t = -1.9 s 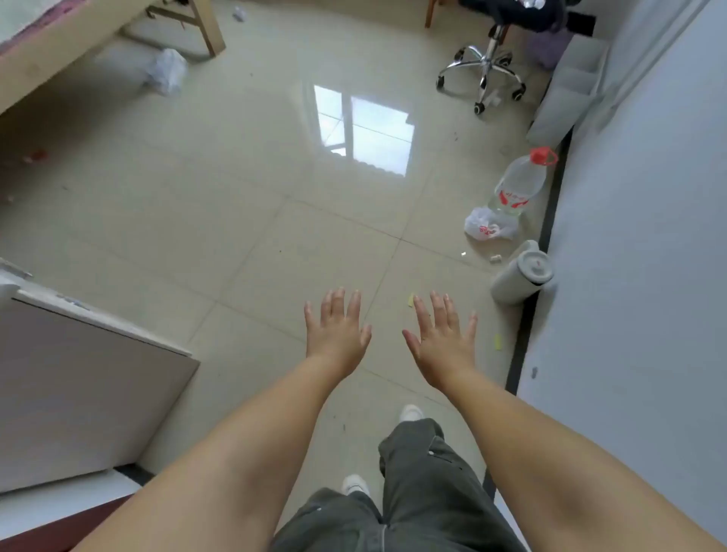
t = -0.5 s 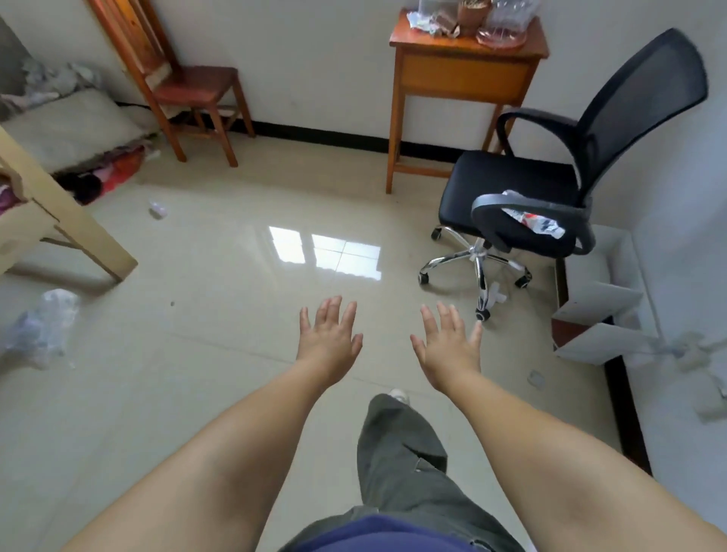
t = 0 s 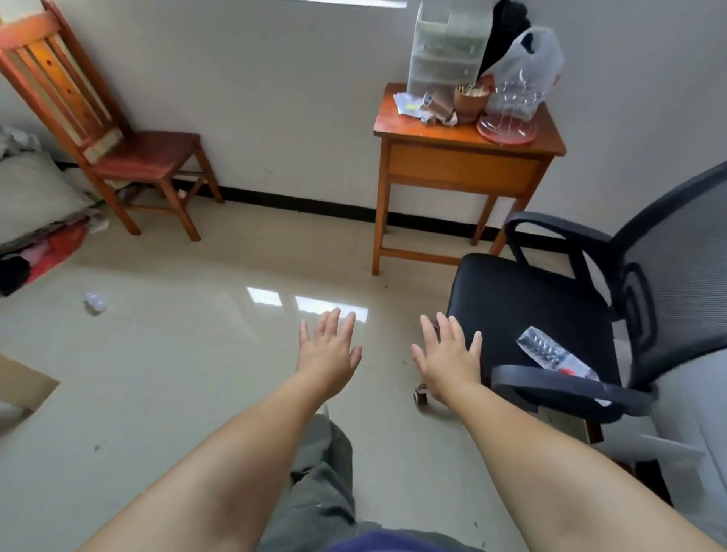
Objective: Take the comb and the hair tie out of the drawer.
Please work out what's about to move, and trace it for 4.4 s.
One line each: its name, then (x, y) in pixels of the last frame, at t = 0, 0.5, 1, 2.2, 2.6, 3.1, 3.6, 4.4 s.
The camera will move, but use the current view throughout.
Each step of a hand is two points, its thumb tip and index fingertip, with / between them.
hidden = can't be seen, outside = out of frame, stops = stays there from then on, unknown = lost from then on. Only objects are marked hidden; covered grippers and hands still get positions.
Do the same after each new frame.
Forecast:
teal combs: hidden hidden hidden (441, 54) (437, 67) (449, 61) (455, 57) (323, 58)
grey and yellow hair tie: hidden hidden hidden (429, 71) (431, 74) (431, 78) (433, 78) (294, 85)
translucent plastic drawer: (448, 44) (448, 44) (448, 44) (444, 51) (442, 81) stops
left hand: (356, 342)/(349, 309) (382, 146)/(379, 129) (422, 37)/(420, 25) (435, 53)/(434, 52) (429, 68)/(426, 67) (430, 74)/(430, 69) (430, 75)/(428, 73) (288, 89)/(287, 85)
right hand: (416, 343)/(425, 314) (424, 159)/(436, 149) (451, 65)/(446, 69) (456, 48)/(451, 50) (442, 77)/(450, 72) (453, 69)/(455, 70) (456, 64)/(456, 66) (331, 59)/(329, 63)

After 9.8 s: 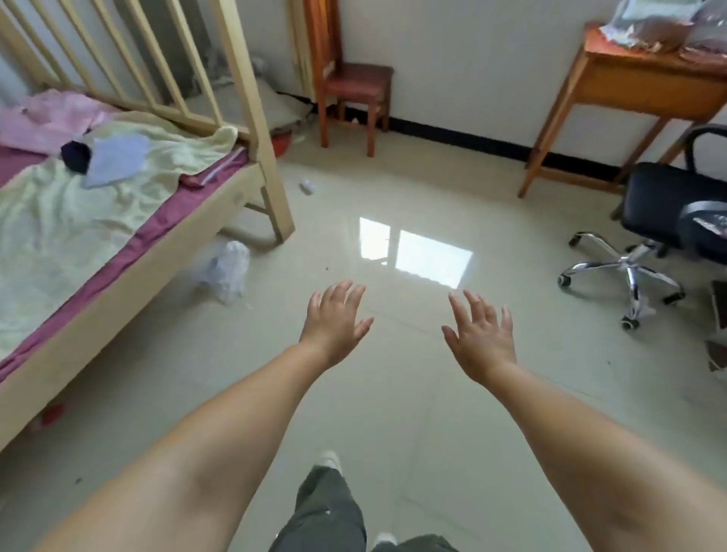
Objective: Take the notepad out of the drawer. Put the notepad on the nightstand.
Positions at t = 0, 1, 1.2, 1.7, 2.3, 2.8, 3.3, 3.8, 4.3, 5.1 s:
green cartoon notepad: hidden outside outside outside (642, 8) outside outside outside (540, 22) (485, 156)
translucent plastic drawer: (657, 14) (657, 14) (657, 14) (657, 14) (657, 14) (629, 0) outside hidden hidden hidden
left hand: (368, 316)/(358, 284) (603, 105)/(602, 94) (602, 83)/(598, 75) (620, 18)/(620, 9) (624, 14)/outside (629, 3)/(618, 4) outside outside/(596, 5) (539, 28)/(544, 22) (508, 159)/(498, 163)
right hand: (447, 323)/(455, 291) (654, 123)/(667, 113) (651, 94)/(661, 84) (657, 19)/(665, 15) (661, 0)/(673, 1) outside outside outside (558, 25)/(551, 23) (472, 136)/(471, 141)

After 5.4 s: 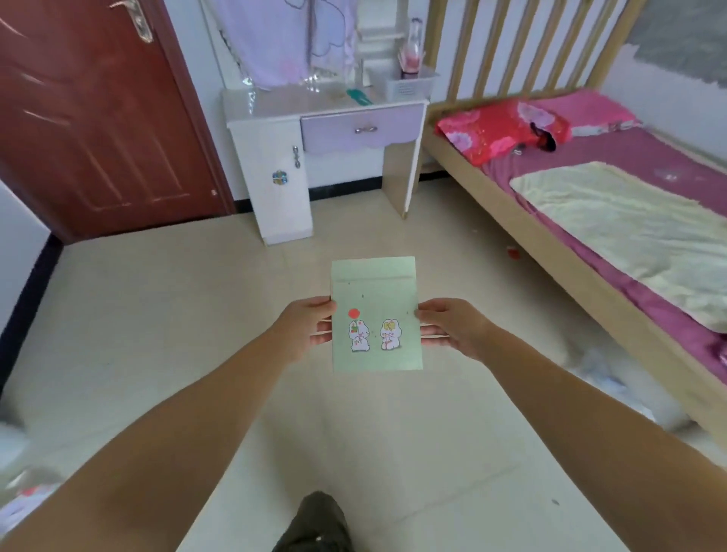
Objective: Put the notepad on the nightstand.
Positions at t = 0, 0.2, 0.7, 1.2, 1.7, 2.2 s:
green cartoon notepad: (376, 313) (333, 233) (330, 128) (318, 89) stops
left hand: (339, 306)/(347, 302) (304, 231)/(310, 228) (310, 129)/(314, 129) (303, 97)/(306, 96) (302, 93)/(299, 92) (306, 103)/(298, 101)
right hand: (415, 315)/(409, 311) (366, 235)/(362, 233) (352, 133)/(350, 132) (335, 97)/(333, 96) (324, 92)/(328, 98) (324, 102)/(331, 107)

